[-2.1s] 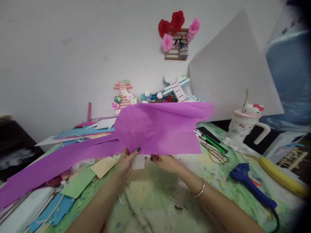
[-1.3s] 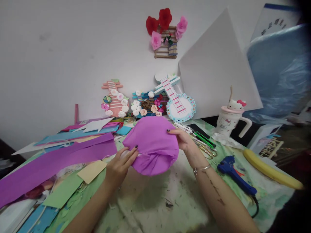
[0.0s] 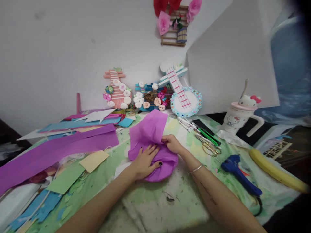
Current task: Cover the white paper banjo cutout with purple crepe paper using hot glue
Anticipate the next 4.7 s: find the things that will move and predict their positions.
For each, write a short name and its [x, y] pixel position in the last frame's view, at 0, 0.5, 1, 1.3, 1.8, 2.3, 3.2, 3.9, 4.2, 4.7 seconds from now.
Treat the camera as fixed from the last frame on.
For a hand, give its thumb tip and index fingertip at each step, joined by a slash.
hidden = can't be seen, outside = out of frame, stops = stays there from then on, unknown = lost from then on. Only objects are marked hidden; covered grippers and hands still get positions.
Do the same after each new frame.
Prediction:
white banjo cutout wrapped in purple crepe paper: [155, 151] [152, 156] [152, 160] [150, 160] [149, 163] [150, 163] [147, 166] [147, 166] [147, 166] [144, 166]
left hand: [162, 163]/[161, 147] [163, 162]/[160, 147] [151, 154]/[154, 154] [124, 141]/[129, 137] [159, 170]/[163, 159] [160, 160]/[159, 149] [150, 164]/[154, 160] [128, 135]/[128, 132] [132, 134]/[132, 132] [122, 135]/[129, 138]
right hand: [167, 146]/[159, 147] [159, 146]/[157, 150] [161, 156]/[150, 156] [162, 160]/[148, 161] [158, 168]/[148, 167] [169, 155]/[170, 143] [159, 158]/[154, 155] [145, 178]/[140, 159] unknown

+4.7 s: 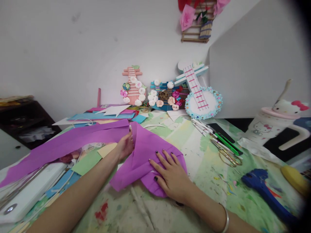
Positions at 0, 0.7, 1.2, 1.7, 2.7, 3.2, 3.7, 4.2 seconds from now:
white banjo cutout wrapped in purple crepe paper: [155, 164] [156, 164] [156, 164] [156, 164] [158, 168] [161, 168] [161, 170] [160, 171]
left hand: [137, 130]/[143, 135] [148, 147]/[148, 144] [148, 148]/[148, 143] [147, 150]/[148, 142] [153, 148]/[153, 137] [158, 138]/[155, 142] [156, 158]/[163, 151] [153, 172]/[163, 160]
right hand: [155, 177]/[150, 161] [155, 177]/[150, 161] [155, 178]/[150, 161] [152, 155]/[154, 157] [150, 160]/[150, 148] [151, 160]/[151, 150] [152, 162]/[149, 156] [167, 154]/[162, 154]

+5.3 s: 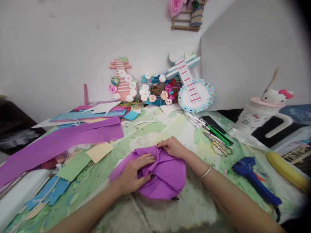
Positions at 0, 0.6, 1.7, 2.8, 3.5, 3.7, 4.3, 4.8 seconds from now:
white banjo cutout wrapped in purple crepe paper: [155, 172] [158, 178] [152, 123] [161, 148] [160, 154] [160, 154] [163, 139] [164, 134]
left hand: [153, 174]/[157, 160] [157, 167]/[167, 157] [161, 135]/[151, 125] [145, 130]/[146, 126] [146, 128]/[145, 127] [148, 130]/[152, 130] [152, 148]/[155, 138] [150, 149]/[150, 149]
right hand: [162, 146]/[155, 148] [161, 145]/[162, 148] [154, 155]/[150, 145] [179, 128]/[177, 136] [177, 130]/[178, 139] [178, 130]/[181, 139] [185, 128]/[182, 134] [190, 126]/[182, 122]

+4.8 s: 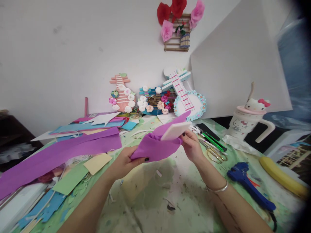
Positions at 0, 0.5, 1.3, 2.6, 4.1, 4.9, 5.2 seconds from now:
white banjo cutout wrapped in purple crepe paper: [158, 142] [152, 160] [152, 164] [152, 161] [148, 171] stops
gold-handled scissors: [214, 153] [214, 153] [214, 153] [214, 153] [203, 147] [198, 142] [188, 138]
left hand: [146, 157]/[146, 157] [143, 170]/[153, 165] [155, 192]/[158, 169] [161, 180]/[157, 164] [153, 155]/[145, 149] [156, 152]/[156, 147] [164, 152]/[158, 150]
right hand: [180, 134]/[174, 130] [171, 156]/[168, 156] [175, 158]/[172, 160] [177, 132]/[174, 139] [203, 153]/[202, 144] [193, 144]/[193, 138] [183, 137]/[183, 135]

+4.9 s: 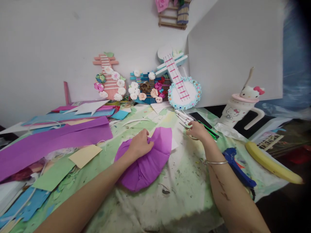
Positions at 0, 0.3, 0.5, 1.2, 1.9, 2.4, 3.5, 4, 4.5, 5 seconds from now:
gold-handled scissors: [193, 131] [184, 126] [185, 136] [189, 161] [169, 162] [169, 159] [161, 153] [177, 134] [180, 134] [183, 134]
small purple crepe paper scrap: hidden hidden hidden hidden hidden hidden hidden [143, 126] [143, 129] [161, 117]
left hand: [150, 142]/[150, 137] [158, 141]/[152, 139] [156, 143]/[150, 141] [154, 139]/[153, 140] [153, 139]/[153, 139] [152, 138]/[153, 137] [151, 136]/[150, 137] [146, 130]/[145, 135] [149, 135]/[146, 141] [158, 143]/[157, 143]
right hand: [187, 132]/[187, 126] [178, 126]/[178, 124] [178, 137]/[179, 136] [177, 166]/[176, 158] [158, 165]/[164, 157] [158, 161]/[166, 155] [153, 158]/[161, 150] [172, 137]/[175, 133] [157, 127]/[158, 114] [166, 120]/[164, 112]

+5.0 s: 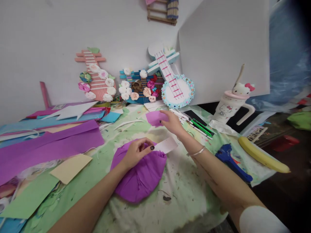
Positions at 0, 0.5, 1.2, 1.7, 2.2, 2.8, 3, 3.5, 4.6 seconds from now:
white banjo cutout wrapped in purple crepe paper: [139, 169] [140, 170] [140, 170] [133, 172] [132, 170] [131, 170] [130, 170] [129, 169] [130, 167]
small purple crepe paper scrap: [156, 118] [161, 135] stops
left hand: [155, 146]/[154, 147] [159, 161]/[154, 155] [155, 159]/[151, 156] [145, 166]/[141, 161] [150, 170]/[144, 166] [144, 165]/[150, 156] [146, 166]/[146, 159] [141, 164]/[141, 162] [141, 191]/[137, 162]

